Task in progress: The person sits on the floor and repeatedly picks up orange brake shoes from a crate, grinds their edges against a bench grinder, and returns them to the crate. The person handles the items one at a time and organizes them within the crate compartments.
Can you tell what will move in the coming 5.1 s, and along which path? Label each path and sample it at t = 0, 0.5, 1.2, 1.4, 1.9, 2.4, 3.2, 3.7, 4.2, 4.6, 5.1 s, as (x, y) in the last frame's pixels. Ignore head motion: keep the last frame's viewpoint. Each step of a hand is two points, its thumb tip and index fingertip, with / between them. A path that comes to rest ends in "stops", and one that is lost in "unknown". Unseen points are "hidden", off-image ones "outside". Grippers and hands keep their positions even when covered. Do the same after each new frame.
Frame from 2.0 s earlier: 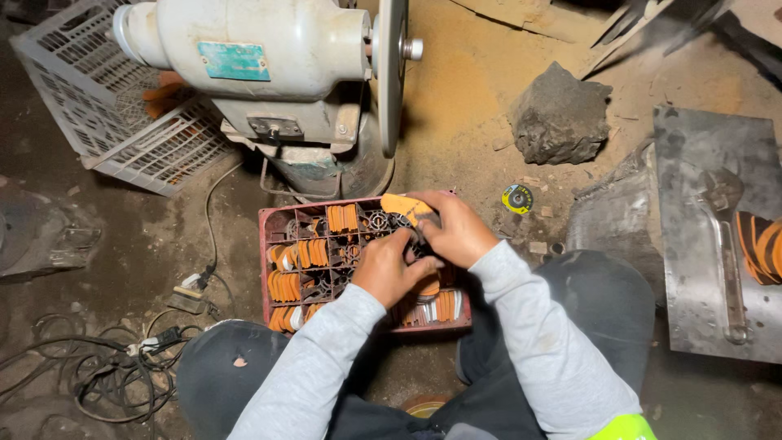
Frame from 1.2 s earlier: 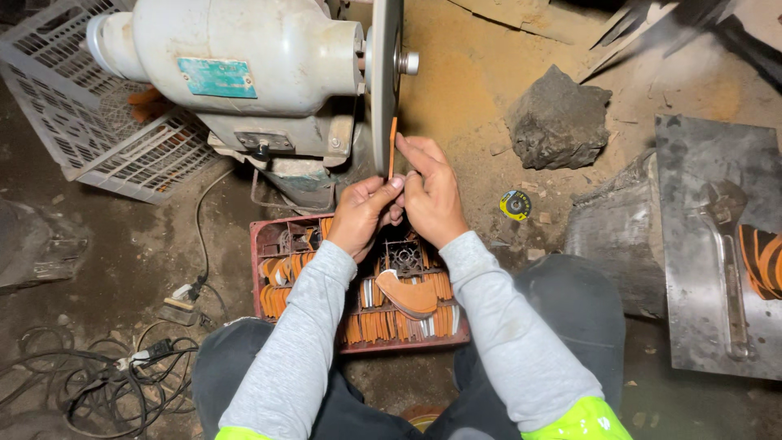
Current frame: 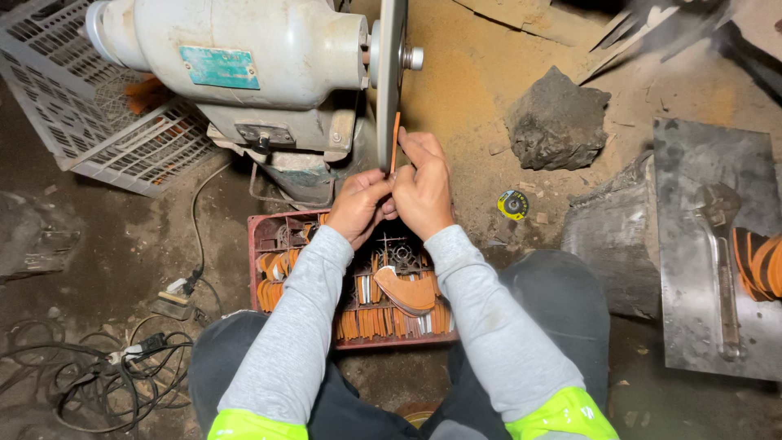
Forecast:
curved orange brake shoe: (395, 143) (389, 219) (398, 198) (395, 158) (388, 179) (411, 236) (430, 255) stops
curved orange brake shoe: (406, 291) (406, 291) (406, 291) (406, 291) (406, 291) (406, 291) (409, 281) (413, 262) (418, 236) (392, 167) (397, 153)
left hand: (394, 179)/(401, 184) (370, 232)/(362, 219) (399, 231)/(405, 228) (399, 190)/(397, 203) (394, 212)/(391, 220) (392, 262)/(374, 220) (387, 293)/(391, 272) (394, 261)/(390, 255) (406, 257)/(408, 260) (397, 203)/(403, 195) (399, 189)/(407, 183)
right hand: (412, 169)/(399, 133) (436, 220)/(406, 212) (415, 212)/(400, 191) (414, 184)/(402, 150) (411, 199)/(393, 174) (434, 232)/(428, 226) (455, 234)/(459, 233) (412, 270)/(407, 250) (424, 235)/(419, 220) (407, 183)/(403, 152) (414, 181)/(401, 141)

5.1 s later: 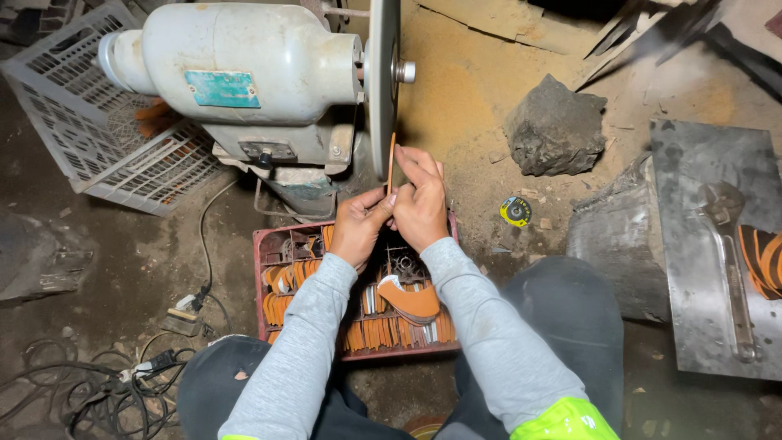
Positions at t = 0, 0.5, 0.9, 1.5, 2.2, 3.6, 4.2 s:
curved orange brake shoe: (391, 164) (392, 202) (389, 156) (395, 223) (388, 172) (388, 159) (390, 213)
left hand: (394, 198)/(402, 192) (398, 237)/(390, 218) (392, 193)/(400, 189) (379, 251)/(372, 229) (391, 211)/(400, 202) (392, 192)/(401, 195) (396, 242)/(379, 217)
right hand: (409, 189)/(395, 152) (413, 208)/(395, 190) (406, 181)/(396, 144) (426, 224)/(404, 214) (400, 198)/(392, 159) (415, 182)/(396, 158) (430, 217)/(405, 211)

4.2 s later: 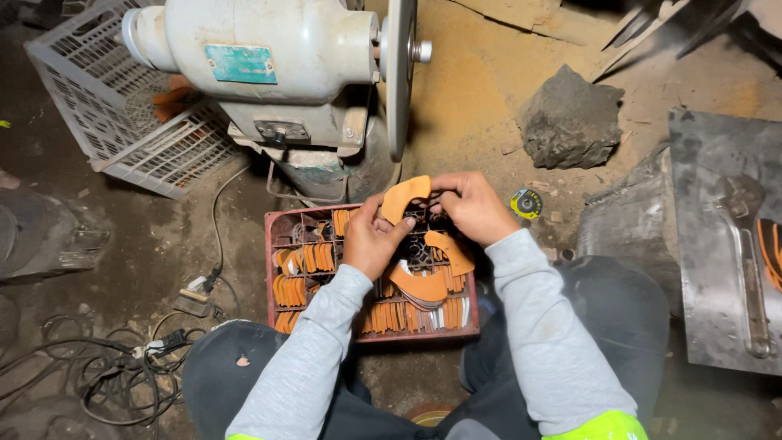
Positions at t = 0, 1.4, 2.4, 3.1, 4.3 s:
curved orange brake shoe: (403, 196) (445, 248) hidden (440, 243) (440, 243)
curved orange brake shoe: (420, 285) (417, 286) (416, 245) (405, 180) (417, 204)
left hand: (408, 225)/(391, 200) (402, 291)/(397, 253) (406, 241)/(398, 225) (416, 212)/(414, 194) (423, 240)/(394, 233)
right hand: (444, 199)/(418, 194) (457, 228)/(450, 216) (417, 250)/(422, 241) (423, 179)/(417, 163) (426, 216)/(419, 189)

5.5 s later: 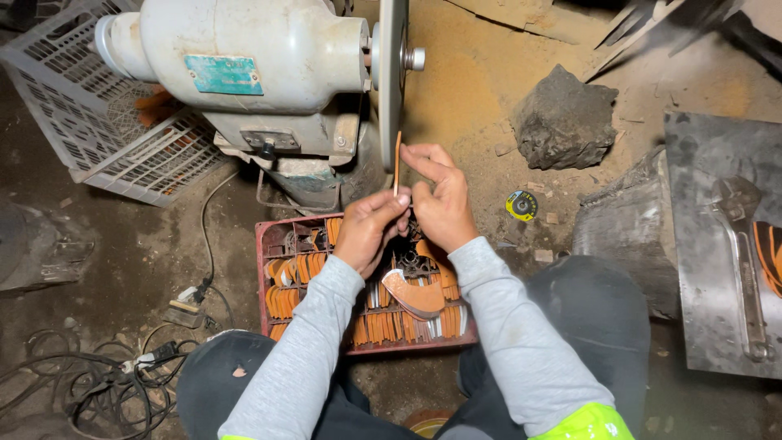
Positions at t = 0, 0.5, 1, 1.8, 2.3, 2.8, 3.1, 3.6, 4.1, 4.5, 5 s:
curved orange brake shoe: (397, 165) (396, 235) (382, 214) (438, 301) (427, 279) stops
curved orange brake shoe: (414, 295) (414, 295) (414, 295) (414, 295) (421, 278) (401, 190) (402, 156) (400, 200) (400, 169) (400, 161) (400, 185)
left hand: (401, 202)/(411, 197) (409, 229)/(407, 215) (398, 213)/(409, 211) (395, 306)/(406, 276) (399, 296)/(402, 272) (406, 225)/(401, 207) (406, 196)/(410, 186) (404, 235)/(396, 211) (405, 211)/(410, 197) (404, 202)/(414, 192) (404, 227)/(399, 204)
right hand: (425, 188)/(405, 158) (427, 201)/(407, 183) (418, 197)/(402, 163) (462, 257)/(464, 250) (442, 245)/(450, 238) (420, 191)/(409, 170) (422, 172)/(408, 141) (426, 195)/(408, 187) (421, 187)/(407, 152) (415, 183)/(405, 148) (428, 197)/(409, 169)

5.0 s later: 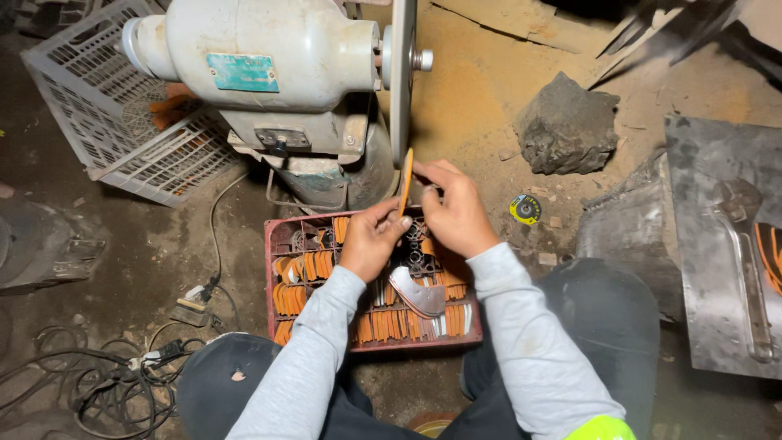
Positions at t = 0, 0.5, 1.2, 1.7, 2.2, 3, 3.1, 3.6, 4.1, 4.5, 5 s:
curved orange brake shoe: (406, 182) (406, 158) (418, 230) (409, 161) (403, 180) (405, 189) (403, 206) (415, 210) (407, 147) (401, 211) (432, 236)
left hand: (409, 223)/(404, 201) (406, 197)/(416, 192) (417, 263)/(385, 215) (415, 195)/(420, 205) (408, 216)/(415, 209) (414, 221)/(414, 209) (402, 225)/(387, 202) (413, 235)/(406, 216) (411, 183)/(415, 195) (405, 235)/(394, 219) (409, 281)/(386, 230)
right hand: (433, 192)/(415, 166) (421, 182)/(412, 144) (435, 228)/(428, 212) (431, 173)/(415, 151) (430, 189)/(409, 170) (427, 190)/(408, 180) (445, 196)/(418, 197) (440, 190)/(419, 197) (427, 170)/(407, 150) (428, 211)/(414, 218) (453, 241)/(451, 237)

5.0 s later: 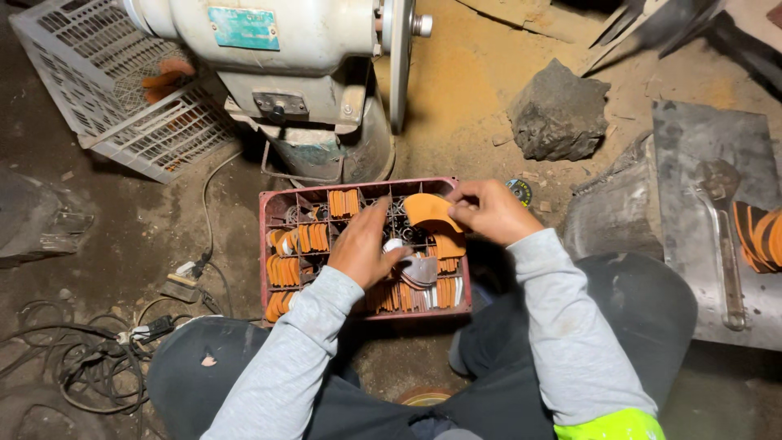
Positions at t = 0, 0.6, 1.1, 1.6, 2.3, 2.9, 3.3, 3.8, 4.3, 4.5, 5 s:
curved orange brake shoe: (430, 208) (446, 235) (469, 194) (456, 232) (436, 228) (436, 228) (436, 228) (436, 228) (436, 228) (436, 228) hidden
curved orange brake shoe with metal back: (418, 269) (418, 269) (418, 269) (418, 269) (395, 249) (422, 202) (411, 153) (408, 126) (405, 170) (409, 149) (408, 125)
left hand: (407, 249)/(386, 197) (385, 273)/(409, 252) (394, 277)/(404, 246) (381, 271)/(402, 247) (390, 253)/(380, 241) (427, 246)/(397, 196) (419, 192)/(421, 170) (409, 161)/(418, 155) (408, 205)/(398, 176) (413, 189)/(410, 164) (408, 160)/(418, 153)
right hand: (450, 213)/(448, 210) (468, 227)/(468, 226) (487, 199)/(476, 179) (464, 217)/(462, 215) (445, 219)/(441, 201) (421, 205)/(435, 190) (429, 158)/(419, 136) (426, 149)/(415, 109) (441, 160)/(430, 147) (433, 155)/(420, 130) (427, 144)/(415, 107)

